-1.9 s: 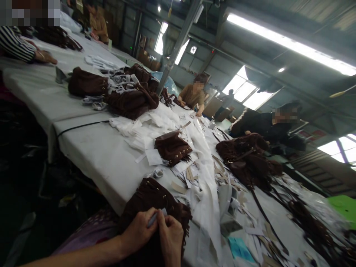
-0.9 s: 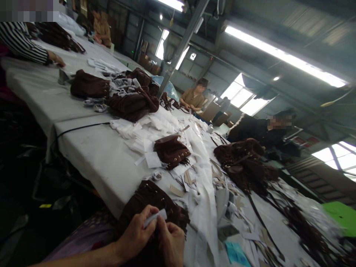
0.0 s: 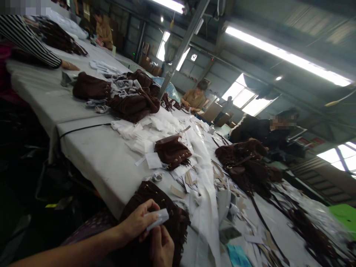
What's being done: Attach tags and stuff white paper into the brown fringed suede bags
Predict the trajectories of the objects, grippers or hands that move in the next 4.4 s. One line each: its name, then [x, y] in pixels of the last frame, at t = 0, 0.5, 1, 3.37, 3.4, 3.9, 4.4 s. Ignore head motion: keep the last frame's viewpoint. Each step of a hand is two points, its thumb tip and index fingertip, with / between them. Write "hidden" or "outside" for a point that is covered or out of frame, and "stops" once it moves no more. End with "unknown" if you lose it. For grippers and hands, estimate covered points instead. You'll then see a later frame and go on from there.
left hand: [159, 212]/[158, 211] [151, 217]/[151, 211] [151, 218]/[154, 217] [153, 221]/[151, 223] stops
right hand: [157, 223]/[151, 228] [155, 217]/[153, 219] [155, 217]/[153, 221] [240, 234]/[239, 241] [239, 235]/[238, 242] [229, 247]/[228, 253] [151, 218]/[148, 228]

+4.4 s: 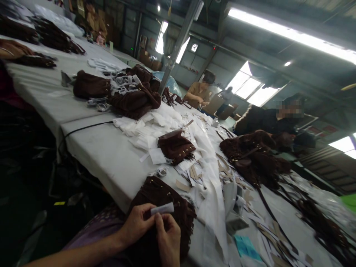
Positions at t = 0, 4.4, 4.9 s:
brown fringed suede bag: [161, 219] hidden [180, 216]

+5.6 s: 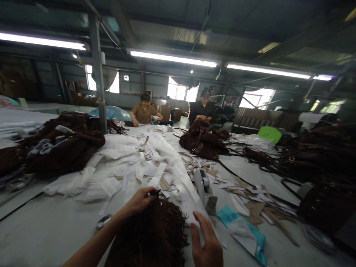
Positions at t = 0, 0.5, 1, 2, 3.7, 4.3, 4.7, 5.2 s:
brown fringed suede bag: [150, 236] [149, 234] [149, 237] [145, 226] [145, 240] [142, 239] [135, 239] [132, 241]
white paper wrap: hidden hidden hidden hidden [152, 219] [142, 236] [144, 231] [143, 230]
left hand: [157, 197]/[160, 196] [150, 200]/[148, 200] [144, 222]/[150, 218] [149, 222]/[145, 230] [149, 214]/[149, 211] [138, 233]/[141, 231] [139, 231]/[141, 228] [147, 212]/[147, 220]
right hand: [191, 226]/[190, 213] [159, 242]/[166, 259] [157, 206]/[150, 221] [148, 214]/[145, 221] unknown

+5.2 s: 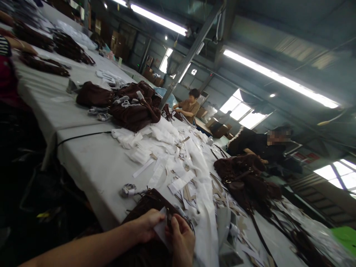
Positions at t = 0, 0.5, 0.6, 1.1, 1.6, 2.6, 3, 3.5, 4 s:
white paper wrap: [162, 226] [166, 233] [165, 232] [164, 225] [163, 223] [157, 229] [155, 225] [155, 222] [155, 226]
right hand: [173, 215]/[172, 214] [176, 234]/[173, 240] [173, 231]/[171, 237] [168, 231]/[167, 228] [163, 229]/[160, 226] [163, 219]/[161, 232] [161, 216]/[157, 222] [160, 216]/[157, 230] [160, 220]/[159, 232]

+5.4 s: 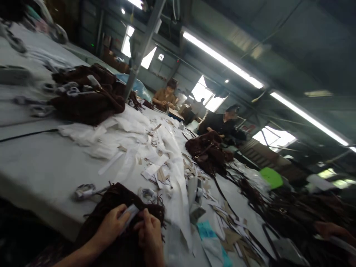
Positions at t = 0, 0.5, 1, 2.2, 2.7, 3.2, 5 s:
left hand: [135, 209]/[130, 217] [133, 211]/[131, 217] [132, 212]/[131, 216] [129, 215]/[130, 220] [131, 213]/[129, 219] [129, 205]/[129, 213] [132, 207]/[130, 216]

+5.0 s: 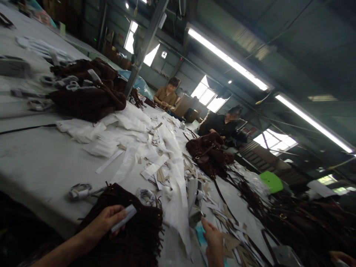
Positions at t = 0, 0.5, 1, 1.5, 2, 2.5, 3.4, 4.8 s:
white paper wrap: [124, 218] [126, 215] [122, 211] [121, 211] [124, 208] [123, 211] [124, 211] [126, 209]
left hand: [129, 210]/[127, 218] [129, 209]/[128, 216] [126, 214]/[132, 211] [122, 215]/[120, 215] [121, 210]/[113, 218] [123, 211]/[114, 212] [121, 206]/[121, 207] [123, 203]/[121, 206]

